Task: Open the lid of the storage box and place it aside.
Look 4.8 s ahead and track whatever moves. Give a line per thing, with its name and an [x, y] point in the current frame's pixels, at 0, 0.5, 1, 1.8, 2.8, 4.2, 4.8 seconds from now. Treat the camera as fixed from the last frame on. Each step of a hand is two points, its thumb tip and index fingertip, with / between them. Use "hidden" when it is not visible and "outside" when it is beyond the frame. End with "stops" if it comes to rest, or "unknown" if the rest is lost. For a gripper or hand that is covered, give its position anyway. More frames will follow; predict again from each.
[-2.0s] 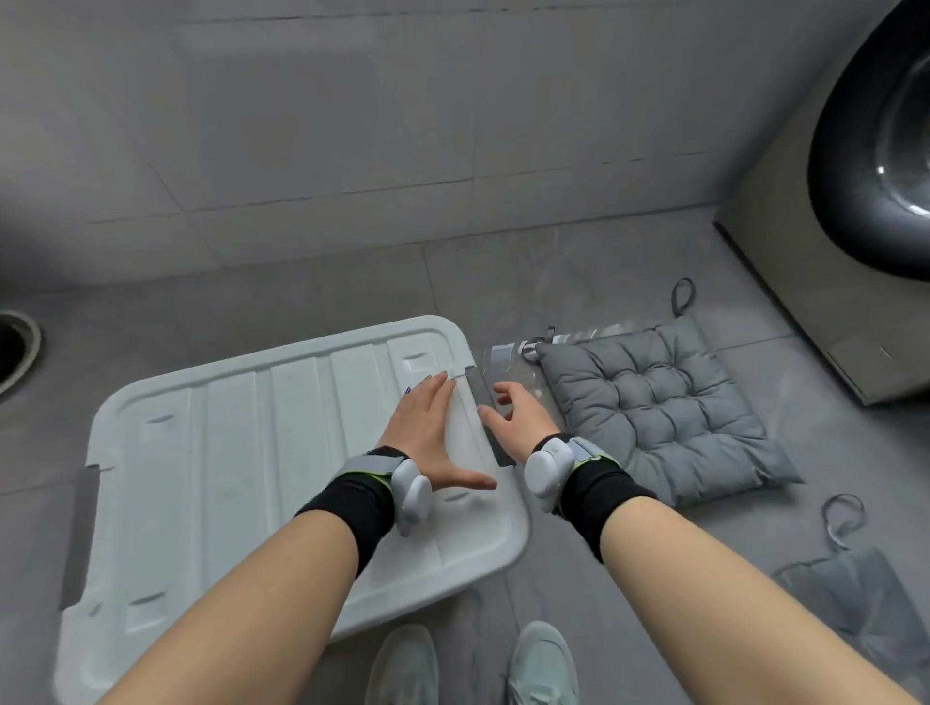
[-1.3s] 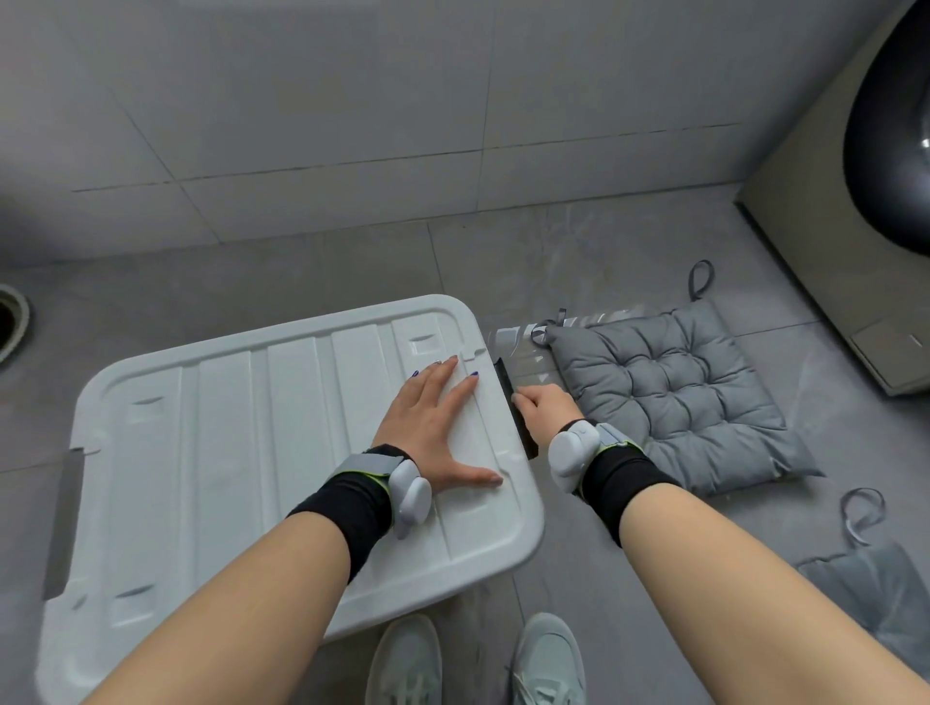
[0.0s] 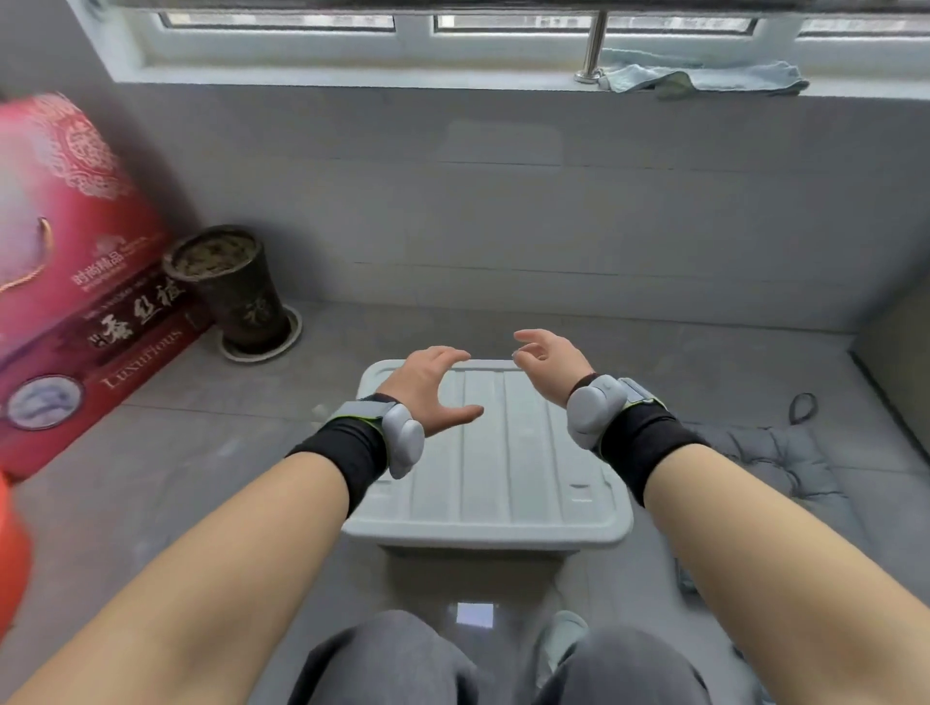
white plastic storage box lid: [487, 454] [487, 454] [487, 454] [487, 454] [487, 454] [487, 414] [435, 382]
left hand: [480, 406]/[470, 352] [366, 410]/[355, 382] [360, 431]/[350, 412] [335, 438]/[342, 448] [507, 380]/[504, 364] [598, 397]/[579, 363] [555, 309]/[507, 287]
right hand: [516, 353]/[512, 336] [382, 380]/[385, 367] [367, 450]/[382, 394] [368, 452]/[384, 390] [542, 403]/[549, 384] [606, 388]/[606, 390] [519, 273]/[500, 274]

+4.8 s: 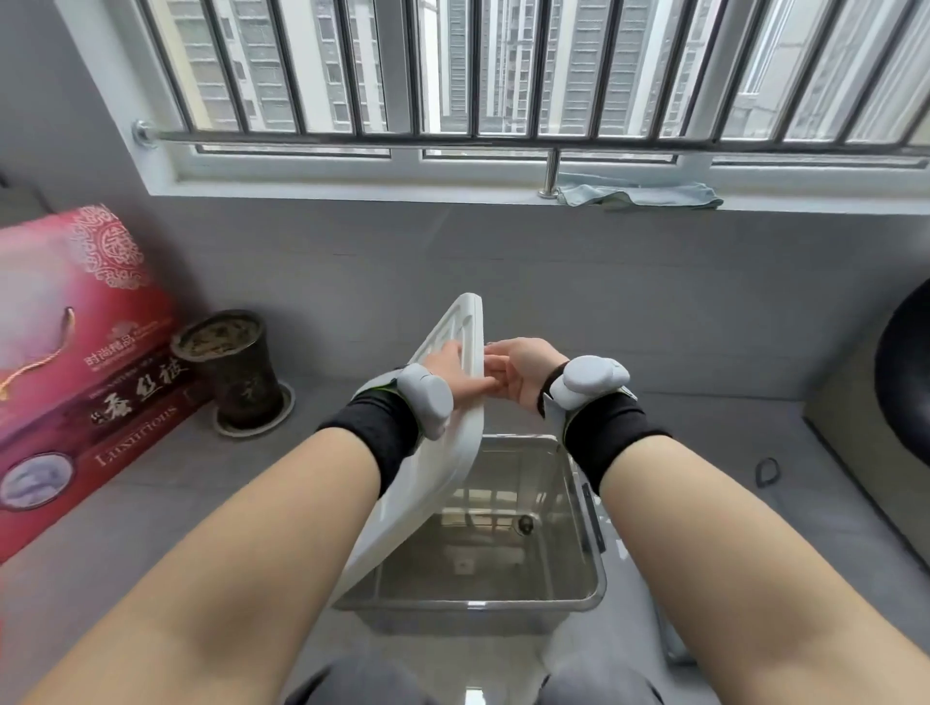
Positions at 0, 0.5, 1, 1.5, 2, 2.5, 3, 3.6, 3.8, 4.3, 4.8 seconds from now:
white plastic storage box lid: [421, 451] [355, 394] [266, 438] [156, 459] [181, 553] [224, 610] [249, 620] [273, 626] [281, 624] [293, 609] [293, 609]
left hand: [517, 389]/[480, 370] [349, 373]/[329, 338] [149, 373]/[142, 345] outside outside [42, 702]/[21, 688] outside outside outside [71, 693]/[69, 693] [51, 558]/[62, 553]
right hand: [490, 359]/[474, 361] [353, 325]/[338, 333] [163, 352]/[145, 341] [75, 401]/[47, 403] [151, 516]/[143, 521] [191, 592]/[188, 596] [200, 616]/[196, 620] [212, 631]/[208, 637] [214, 630]/[209, 636] [187, 603]/[180, 608] [153, 505]/[153, 508]

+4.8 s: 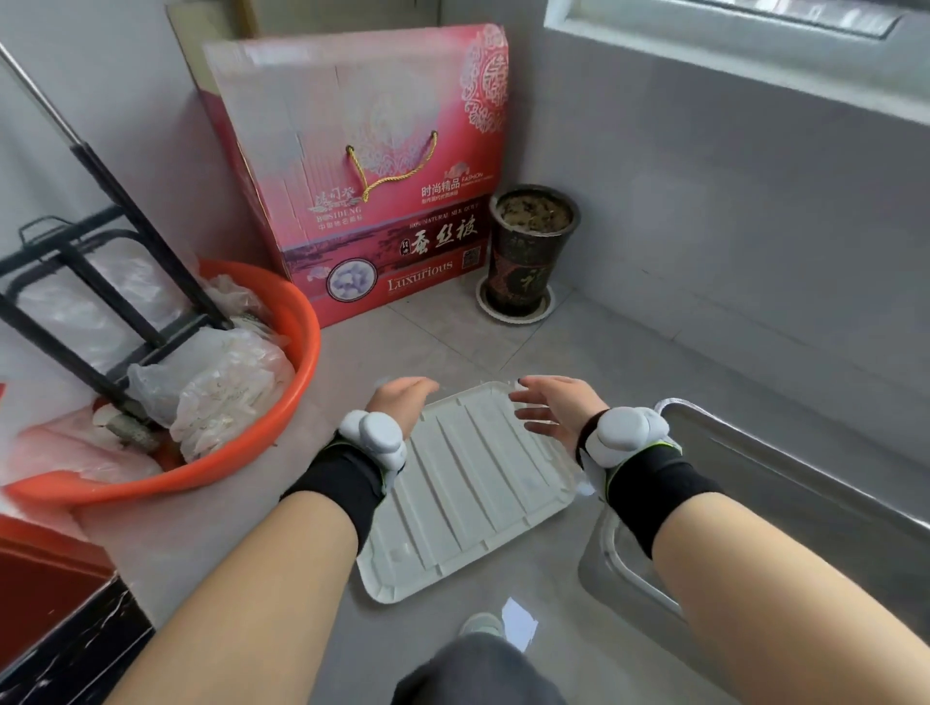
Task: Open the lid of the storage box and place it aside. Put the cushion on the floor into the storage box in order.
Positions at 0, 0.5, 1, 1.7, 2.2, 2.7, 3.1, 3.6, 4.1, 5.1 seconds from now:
left hand: [432, 387]/[439, 388] [759, 358]/[756, 349] outside unknown
right hand: [523, 385]/[517, 386] [872, 357]/[832, 355] outside unknown

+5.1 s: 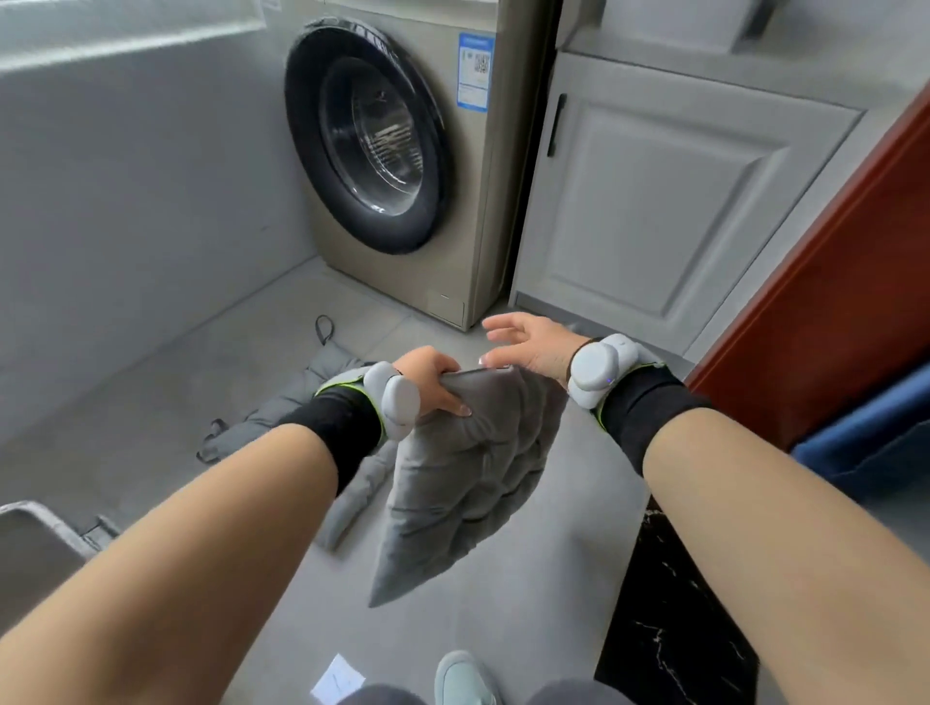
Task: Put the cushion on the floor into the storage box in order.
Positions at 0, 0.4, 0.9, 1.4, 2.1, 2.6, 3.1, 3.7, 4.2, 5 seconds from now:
gray tufted cushion: [472, 465] [473, 444] [420, 396] [175, 348] outside outside outside outside outside outside
left hand: [471, 413]/[457, 398] [470, 361]/[456, 330] [357, 292]/[241, 99] outside outside unknown
right hand: [479, 366]/[480, 331] [466, 402]/[468, 351] [436, 286]/[447, 254] [95, 77]/[167, 87] unknown

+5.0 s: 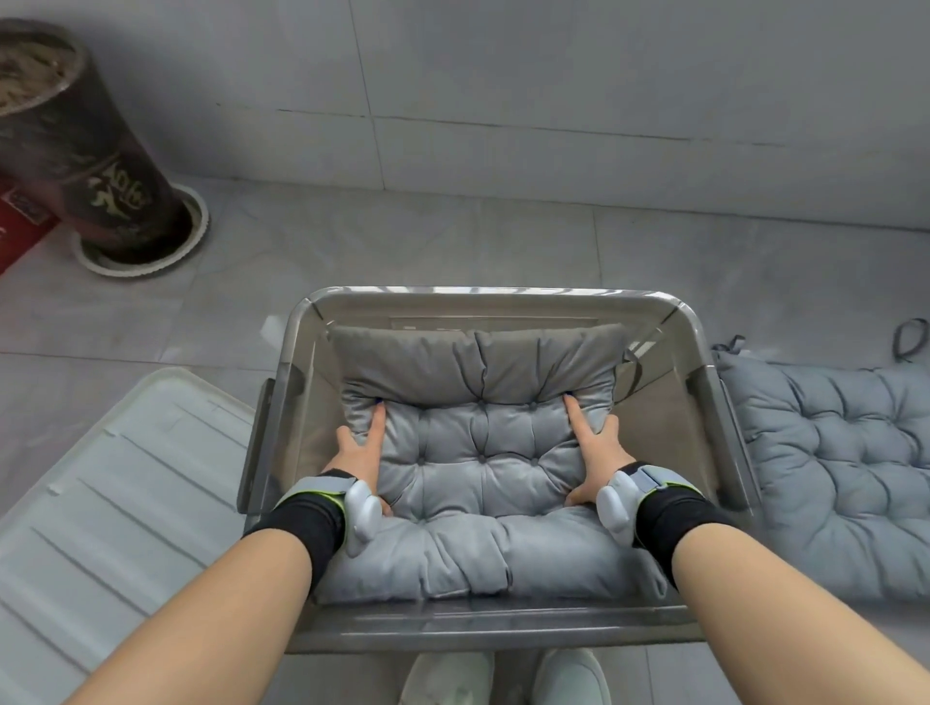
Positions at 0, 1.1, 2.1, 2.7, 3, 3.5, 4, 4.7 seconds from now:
gray tufted cushion: [482, 458] [478, 485] [478, 473] [498, 468] stops
left hand: [387, 506]/[380, 403] [407, 530]/[428, 433] [405, 513]/[413, 430] [492, 500]/[487, 379] [600, 474]/[582, 325] [921, 510]/[897, 361] outside/[892, 448] [816, 576]/[755, 501]
right hand: [565, 499]/[565, 393] [551, 506]/[525, 431] [557, 510]/[551, 416] [657, 508]/[674, 381] [800, 503]/[831, 367] outside outside [833, 581]/[863, 535]

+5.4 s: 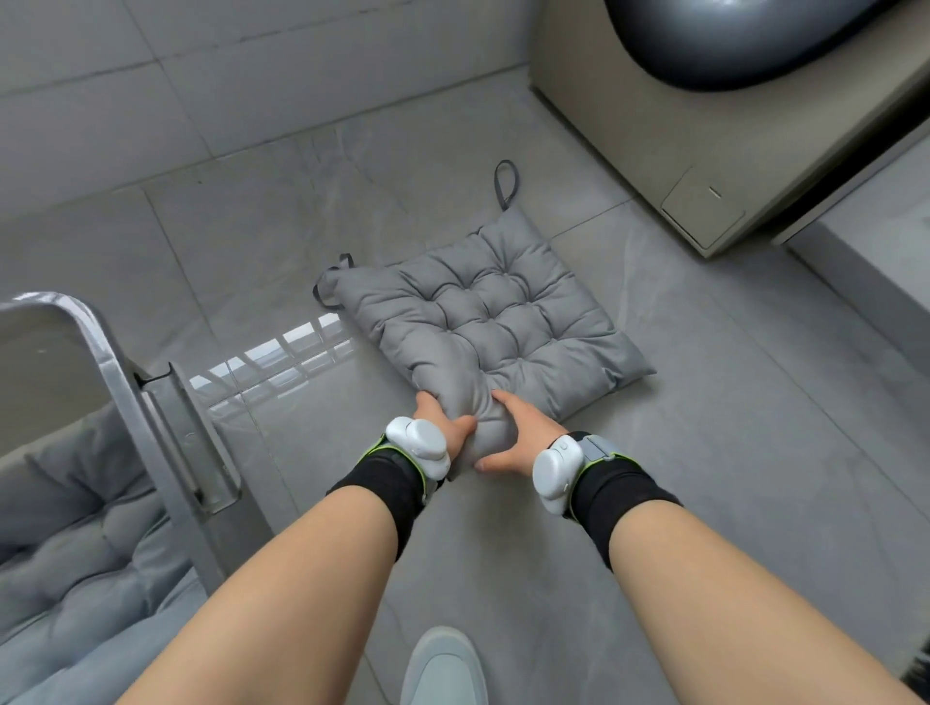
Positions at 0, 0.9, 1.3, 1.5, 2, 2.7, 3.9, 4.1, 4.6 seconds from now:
gray tufted cushion: [480, 327] [415, 319] [389, 78] outside hidden hidden outside outside outside
left hand: [471, 418]/[432, 402] [328, 154]/[321, 61] unknown
right hand: [476, 468]/[494, 390] [515, 224]/outside unknown

